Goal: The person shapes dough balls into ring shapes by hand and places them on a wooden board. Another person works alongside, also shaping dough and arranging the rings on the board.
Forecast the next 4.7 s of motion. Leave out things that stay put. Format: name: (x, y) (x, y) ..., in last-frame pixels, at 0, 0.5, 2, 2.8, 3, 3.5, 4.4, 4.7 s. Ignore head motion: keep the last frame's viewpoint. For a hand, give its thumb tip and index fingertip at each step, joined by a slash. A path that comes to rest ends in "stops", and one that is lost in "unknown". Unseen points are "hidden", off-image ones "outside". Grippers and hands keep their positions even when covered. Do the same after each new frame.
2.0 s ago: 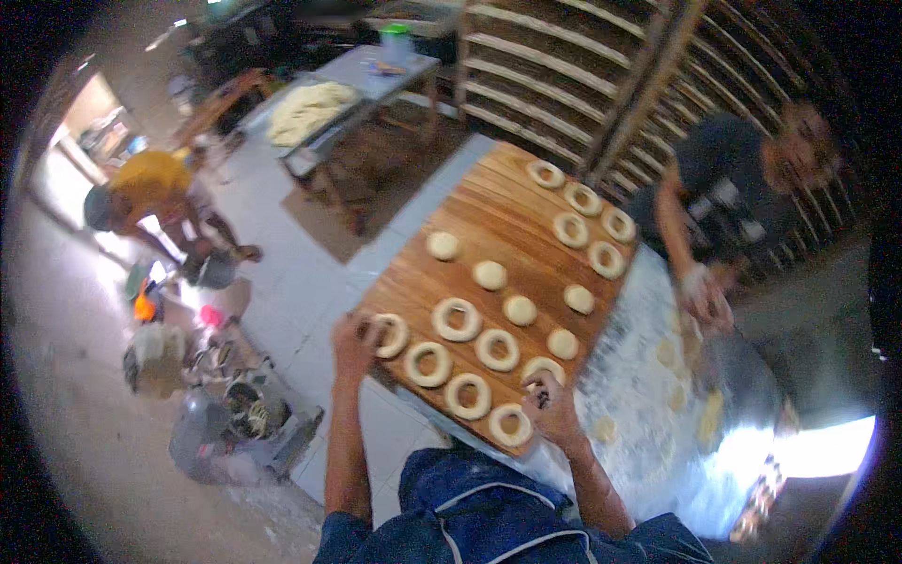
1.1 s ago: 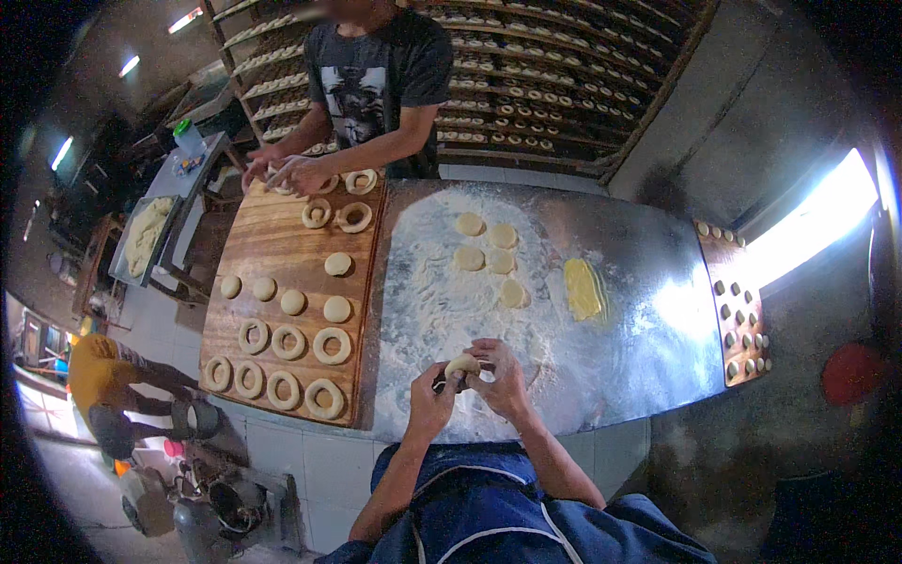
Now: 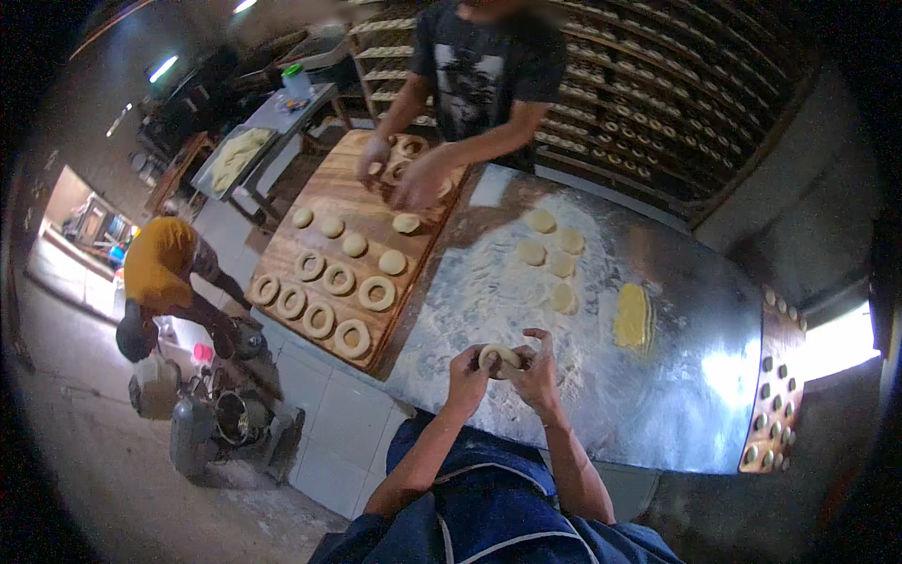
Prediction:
dough piece shaped into a ring: (498, 358) (488, 353) hidden (288, 264) (280, 256) stops
dough piece shaped into a ring: (393, 262) (393, 262) (393, 262) (412, 270) (418, 273) (431, 279) (530, 345) (524, 353)
dough piece shaped into a ring: (355, 244) (355, 244) (355, 244) (355, 244) (355, 244) (372, 251) (458, 327) (458, 327)
left hand: (494, 358)/(497, 349) (479, 344)/(478, 337) (319, 275)/(319, 282) (283, 262)/(280, 258) (315, 246)/(311, 238) (385, 263)/(376, 250) (519, 341)/(522, 326) (518, 362)/(522, 337)
right hand: (505, 367)/(518, 339) (528, 329)/(505, 348) (299, 275)/(320, 291) (360, 257)/(374, 233) (395, 268)/(404, 247) (428, 282)/(445, 276) (530, 360)/(532, 327) (550, 337)/(531, 340)

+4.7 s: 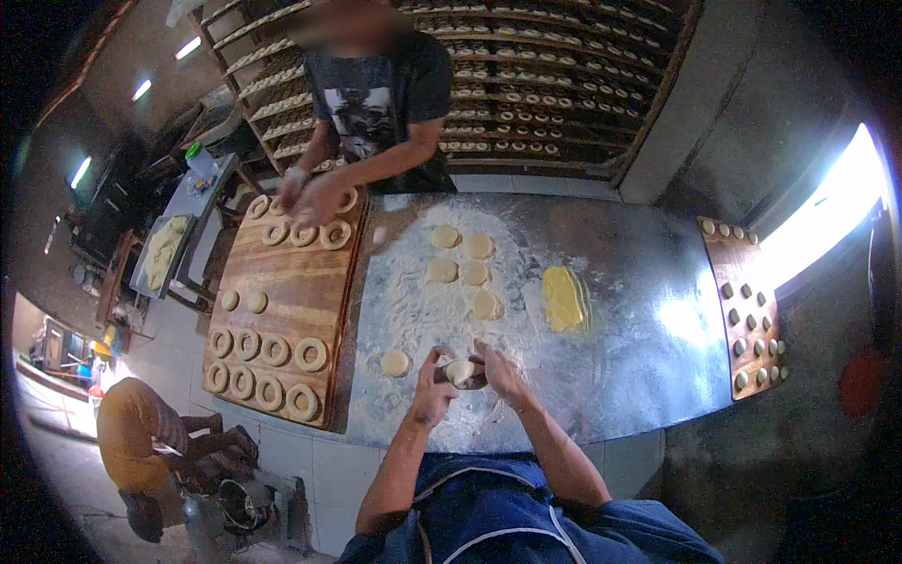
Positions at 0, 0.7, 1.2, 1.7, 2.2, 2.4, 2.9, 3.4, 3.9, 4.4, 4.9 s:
dough piece shaped into a ring: (459, 371) (424, 369) (381, 367) (360, 364) (321, 303) (325, 314) (316, 314) stops
dough piece shaped into a ring: (396, 364) (396, 364) hidden hidden hidden hidden (395, 359) (444, 379) (489, 399) (492, 409) (430, 402)
left hand: (455, 382)/(451, 357) (424, 353)/(427, 363) (367, 339)/(378, 356) (341, 338)/(354, 351) (313, 298)/(315, 311) (319, 304)/(312, 301) (370, 356)/(369, 348) (443, 376)/(446, 372) (464, 383)/(469, 383) (489, 389)/(484, 394) (432, 384)/(424, 395)
right hand: (482, 347)/(468, 354) (448, 346)/(439, 371) (404, 373)/(405, 363) (381, 378)/(379, 354) (327, 319)/(343, 302) (380, 337)/(395, 310) (408, 364)/(421, 356) (455, 390)/(462, 361) (527, 369)/(503, 380) (497, 387)/(489, 409) (433, 390)/(432, 403)

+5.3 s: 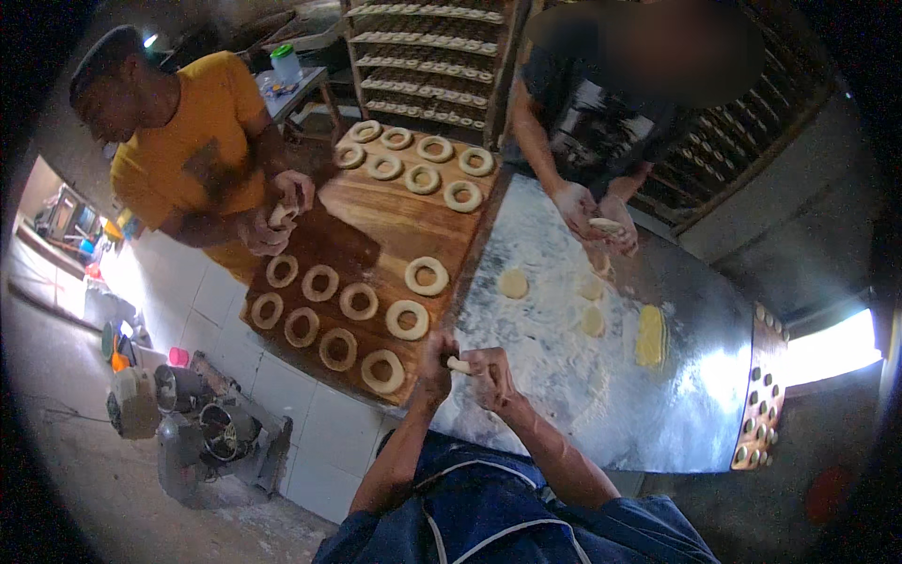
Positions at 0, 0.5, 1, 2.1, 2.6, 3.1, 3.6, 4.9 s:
dough piece shaped into a ring: (459, 365) (383, 298) (374, 266) (377, 259) stops
dough piece shaped into a ring: (592, 321) (592, 321) (592, 321) (602, 378) (606, 403) (594, 413) hidden (342, 240)
left hand: (447, 340)/(448, 350) (371, 274)/(378, 288) (369, 259)/(364, 252) (606, 379)/(605, 373) (604, 394)/(606, 384) (597, 390)/(589, 405) (569, 387)/(555, 397) (318, 244)/(319, 250)
right hand: (480, 354)/(474, 372) (383, 287)/(393, 287) (498, 310)/(511, 291) (609, 394)/(622, 369) (640, 389)/(615, 393) (626, 400)/(587, 408) (588, 396)/(569, 412) (347, 252)/(366, 235)

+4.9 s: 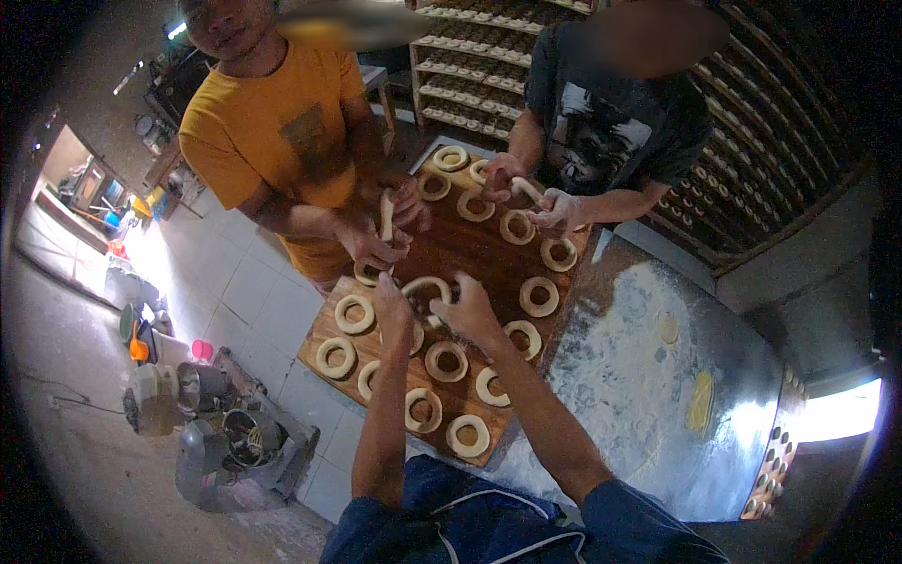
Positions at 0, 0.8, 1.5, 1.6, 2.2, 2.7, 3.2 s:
dough piece shaped into a ring: (668, 329) (664, 326) (666, 460) (668, 476) (647, 471) (631, 466) (553, 396)
left hand: (395, 291)/(394, 296) (528, 382)/(527, 372) (650, 450)/(649, 435) (651, 460)/(650, 439) (653, 461)/(639, 458) (619, 435)/(614, 440) (520, 370)/(537, 369)
right hand: (434, 309)/(452, 287) (657, 332)/(667, 333) (648, 460)/(667, 436) (653, 474)/(665, 446) (661, 444)/(638, 448) (641, 438)/(614, 450) (552, 378)/(545, 374)

